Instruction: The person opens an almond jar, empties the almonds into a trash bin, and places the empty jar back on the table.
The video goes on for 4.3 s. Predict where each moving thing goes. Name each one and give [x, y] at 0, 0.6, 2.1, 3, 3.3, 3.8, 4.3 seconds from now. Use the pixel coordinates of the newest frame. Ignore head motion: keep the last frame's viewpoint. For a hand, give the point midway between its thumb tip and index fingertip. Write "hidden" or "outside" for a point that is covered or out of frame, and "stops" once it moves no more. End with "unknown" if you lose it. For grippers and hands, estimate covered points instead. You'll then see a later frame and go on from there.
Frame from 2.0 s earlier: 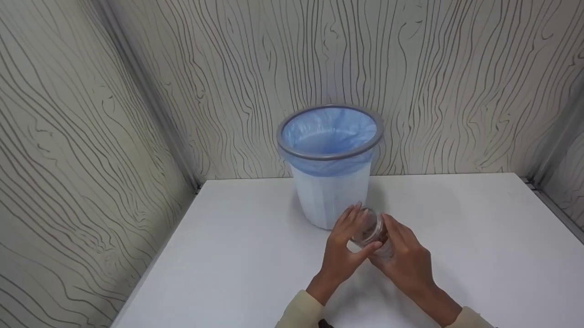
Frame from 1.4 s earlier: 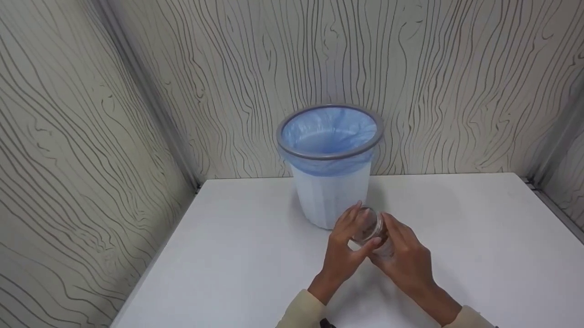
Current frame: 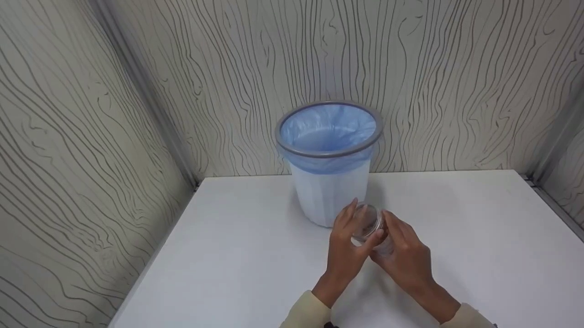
clear round plastic lid: [365, 222] [362, 222] [330, 214] [326, 214] [325, 215] [324, 218] [321, 221]
left hand: [380, 225] [376, 223] [343, 214] [334, 215] [332, 217] [328, 218] [325, 220]

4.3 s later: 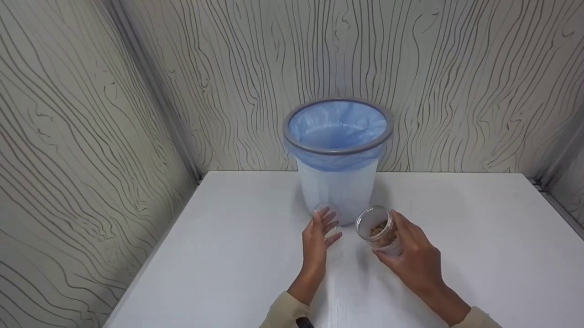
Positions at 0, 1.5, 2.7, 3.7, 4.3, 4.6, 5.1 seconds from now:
clear round plastic lid: [327, 219] [328, 232] [330, 240] [335, 246] [339, 249] [340, 251] [342, 255]
left hand: [331, 218] [329, 227] [330, 233] [334, 240] [337, 244] stops

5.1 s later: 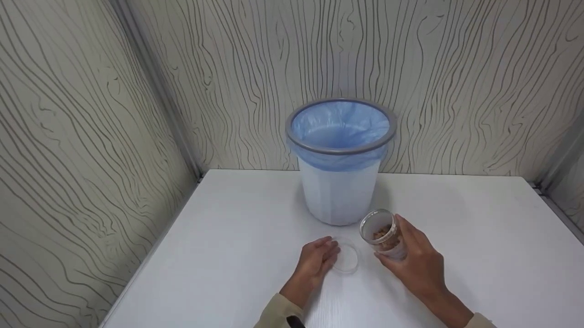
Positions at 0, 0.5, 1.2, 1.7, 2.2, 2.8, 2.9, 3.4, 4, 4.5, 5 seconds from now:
left hand: [338, 248] [334, 245] [333, 242] [333, 241] [332, 240] [311, 210] [308, 204] [294, 175] [285, 149] [294, 127] [302, 122]

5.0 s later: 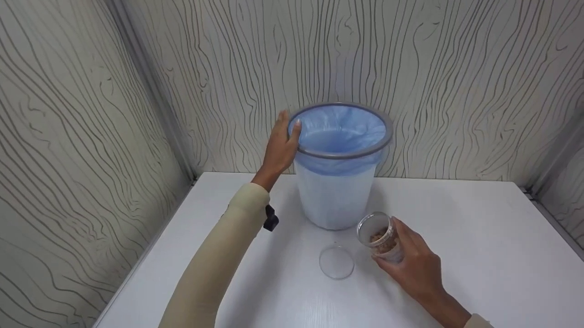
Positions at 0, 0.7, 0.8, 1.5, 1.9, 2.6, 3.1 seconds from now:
clear almond jar: [381, 239] [383, 239] [384, 239] [394, 225] [397, 215] [402, 204] [402, 194]
right hand: [390, 245] [392, 246] [392, 246] [402, 232] [406, 223] [410, 211] [412, 202]

